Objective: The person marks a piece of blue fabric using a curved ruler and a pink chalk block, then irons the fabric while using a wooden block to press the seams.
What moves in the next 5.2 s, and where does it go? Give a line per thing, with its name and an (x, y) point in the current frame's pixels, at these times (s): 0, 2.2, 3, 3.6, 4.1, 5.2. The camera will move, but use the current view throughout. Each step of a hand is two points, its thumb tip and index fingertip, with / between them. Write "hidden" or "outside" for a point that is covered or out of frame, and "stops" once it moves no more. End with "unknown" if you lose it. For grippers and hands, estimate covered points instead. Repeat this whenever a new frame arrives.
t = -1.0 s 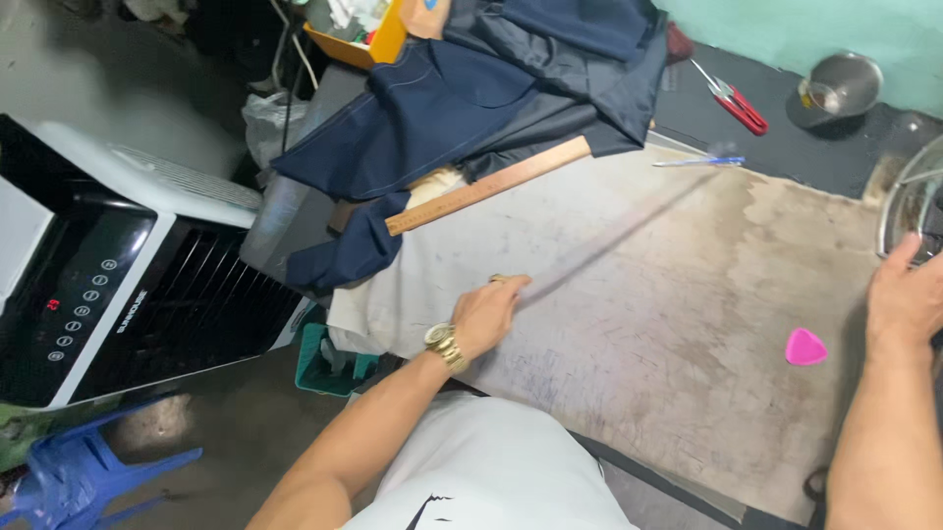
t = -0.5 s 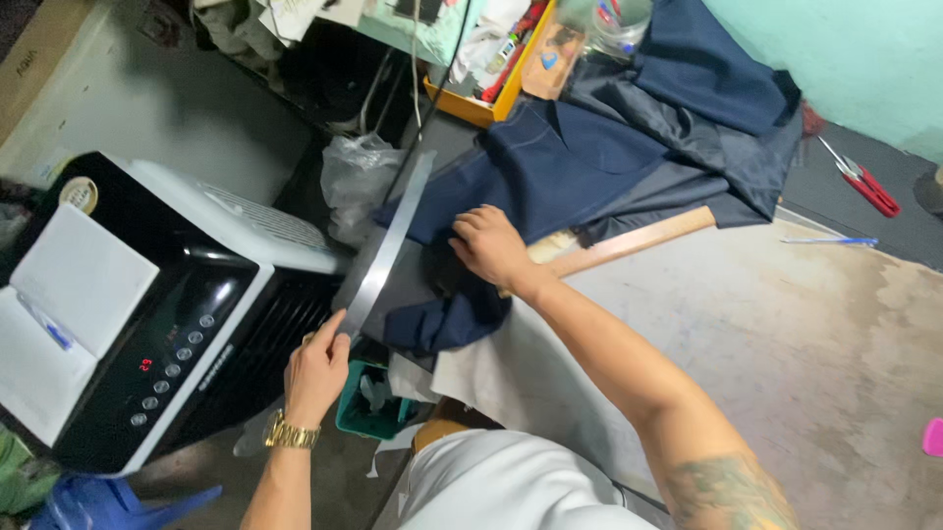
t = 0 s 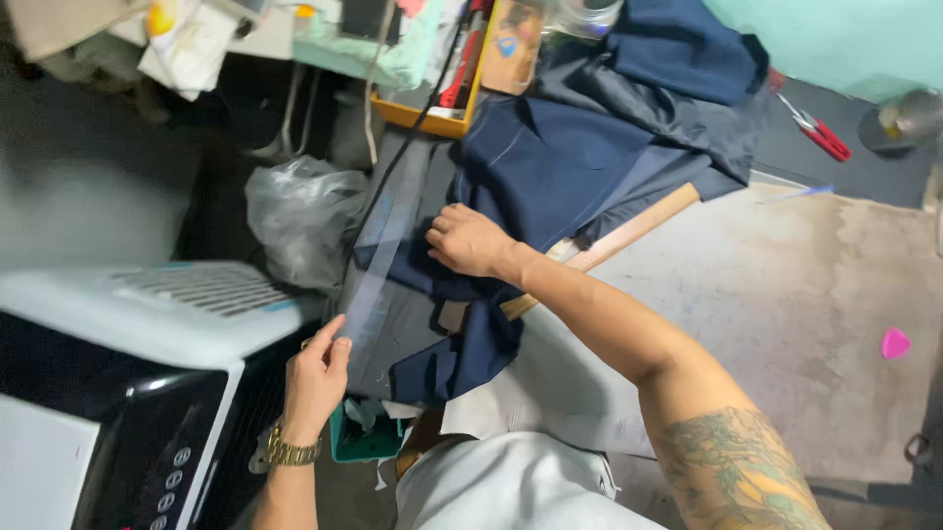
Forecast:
clear curved ruler: (382, 258) hidden hidden hidden hidden (377, 314)
dark satin cut fabric panel: (656, 177) (656, 177) (620, 268) (732, 333) (746, 325) (746, 325)
large dark satin lining fabric: (663, 110) (585, 105) (519, 41) (582, 153) stops
navy fabric with white lines: (523, 191) (497, 244) stops
black and white air cooler: (133, 405) (133, 405) (133, 405) (133, 405) (133, 405) (162, 440)
left hand: (343, 343)/(344, 318) (663, 132)/(657, 111) outside (627, 359)/(615, 323) (349, 507)/(311, 512) outside
right hand: (429, 246)/(440, 238) (632, 421)/(625, 419) (676, 287)/(674, 262) (806, 384)/(835, 380) (696, 380)/(701, 370) (227, 361)/(237, 323)

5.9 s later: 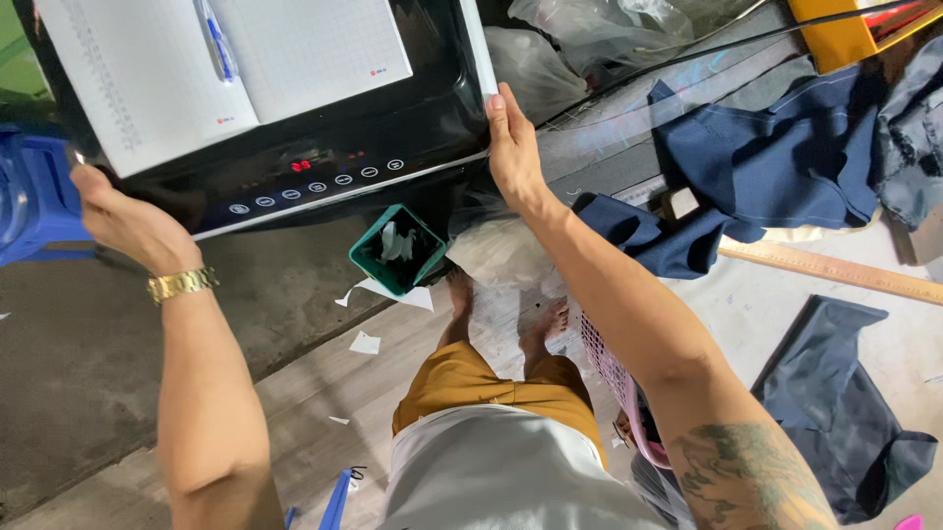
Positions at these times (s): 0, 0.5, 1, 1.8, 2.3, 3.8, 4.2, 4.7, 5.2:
navy fabric with white lines: (766, 169) (766, 169) (766, 169) (748, 181) (780, 174) (748, 155) stops
black and white air cooler: (280, 115) (279, 124) (325, 94) stops
left hand: (75, 170)/(114, 192) (124, 250)/(110, 227) (423, 176)/(424, 180) (637, 268)/(628, 255) (702, 233)/(727, 209) (661, 256)/(645, 218) (703, 251)/(718, 246) (719, 349)/(753, 328) unknown
right hand: (498, 96)/(504, 84) (507, 93)/(508, 77) (657, 334)/(662, 320) (746, 391)/(751, 381) (680, 295)/(686, 279) (684, 279)/(690, 267) (595, 265)/(593, 251) (804, 502)/(805, 496) outside

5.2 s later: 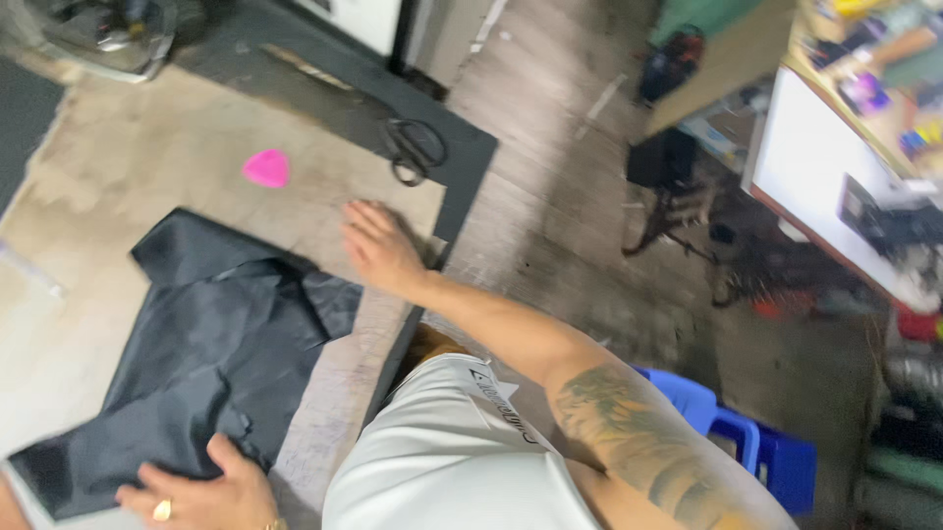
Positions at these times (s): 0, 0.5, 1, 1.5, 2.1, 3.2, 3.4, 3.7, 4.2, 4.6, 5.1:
dark satin cut fabric panel: (195, 398) (199, 378) (133, 460) (161, 462) (253, 380) (234, 387) (241, 392) (253, 361) (250, 351) (232, 382) (212, 379)
pink triangular chalk: (267, 168) (254, 181) (298, 208) outside outside outside stops
right hand: (336, 252)/(332, 236) (253, 198)/(246, 180) (269, 229)/(270, 202) (148, 418)/(134, 402) (275, 230)/(276, 235) (212, 209)/(192, 184) (240, 197)/(251, 183) (267, 159)/(268, 123) (300, 146)/(312, 120) (290, 152)/(299, 133) (257, 270)/(241, 258)

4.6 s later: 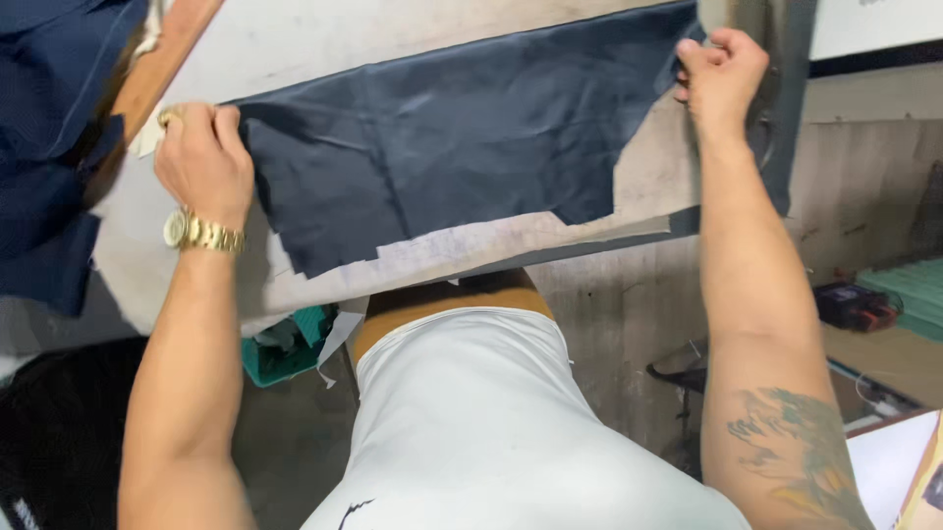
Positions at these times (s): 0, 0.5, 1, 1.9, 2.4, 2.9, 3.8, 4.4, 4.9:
dark satin cut fabric panel: (457, 140) (459, 122) (413, 176) stops
steam iron: outside outside outside outside outside outside (459, 148) (377, 174) (483, 184)
left hand: (238, 110)/(237, 131) (318, 144)/(336, 111) (211, 163)/(199, 136) (337, 193)/(323, 169) (272, 307)/(263, 296) (92, 421)/(91, 412) (18, 420)/(46, 397) outside unknown
right hand: (688, 44)/(711, 40) (580, 94)/(587, 73) (637, 91)/(674, 72) (621, 68)/(641, 45) unknown

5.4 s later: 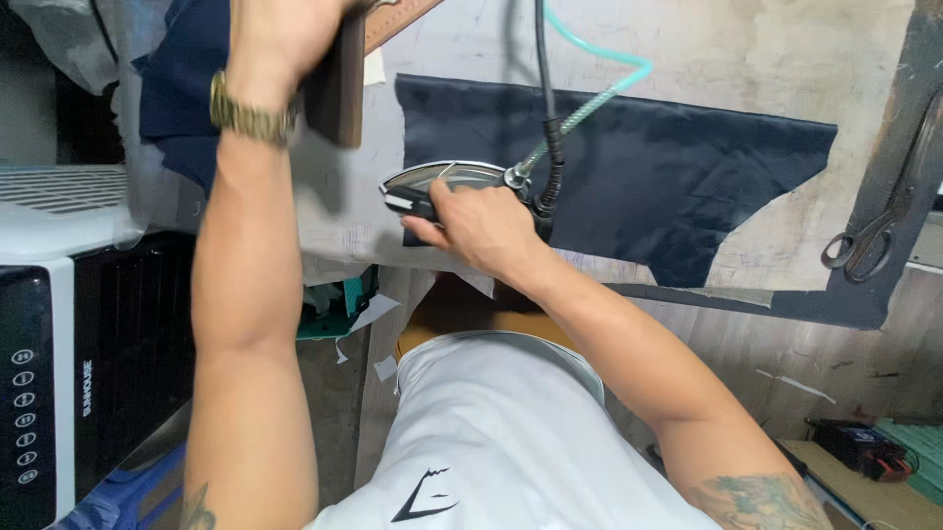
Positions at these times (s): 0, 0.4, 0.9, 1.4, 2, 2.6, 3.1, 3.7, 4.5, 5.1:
steam iron: (449, 199) (471, 200) (449, 131) (454, 170) (452, 199) (435, 168) (431, 161) (538, 115) (723, 136) (639, 156)
dark wooden block: hidden (315, 187) (312, 208) (321, 204) (315, 196) (308, 179) (299, 177) (451, 138) (503, 91) (503, 155)
right hand: (413, 219)/(455, 205) (447, 203)/(495, 193) (409, 99)/(462, 97) (415, 143)/(471, 139) (415, 197)/(454, 170) (401, 160)/(452, 157) (405, 161)/(452, 160) (527, 83)/(575, 105) (727, 112)/(758, 118) (616, 158)/(647, 151)

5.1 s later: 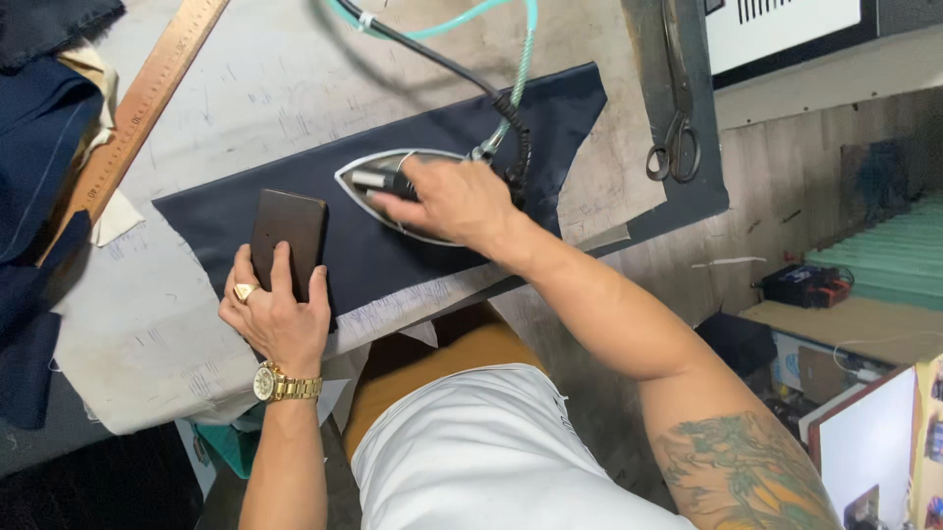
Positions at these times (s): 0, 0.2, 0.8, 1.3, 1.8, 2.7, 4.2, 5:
steam iron: (410, 191) (479, 140) (577, 89) (532, 212) (557, 229) (171, 278) (571, 86) (550, 116)
dark wooden block: (286, 247) (289, 248) (291, 244) (290, 243) (274, 247) (83, 374) (281, 218) (423, 217)
left hand: (318, 265)/(283, 244) (316, 266)/(285, 247) (314, 265)/(287, 245) (313, 268)/(285, 246) (297, 270)/(262, 252) (138, 377)/(69, 384) (311, 239)/(277, 217) (422, 243)/(413, 214)
right hand: (382, 206)/(418, 182) (455, 109)/(494, 123) (568, 91)/(606, 76) (525, 277)/(539, 230) (539, 267)/(581, 237) (123, 302)/(171, 262) (561, 87)/(594, 78) (527, 112)/(568, 108)

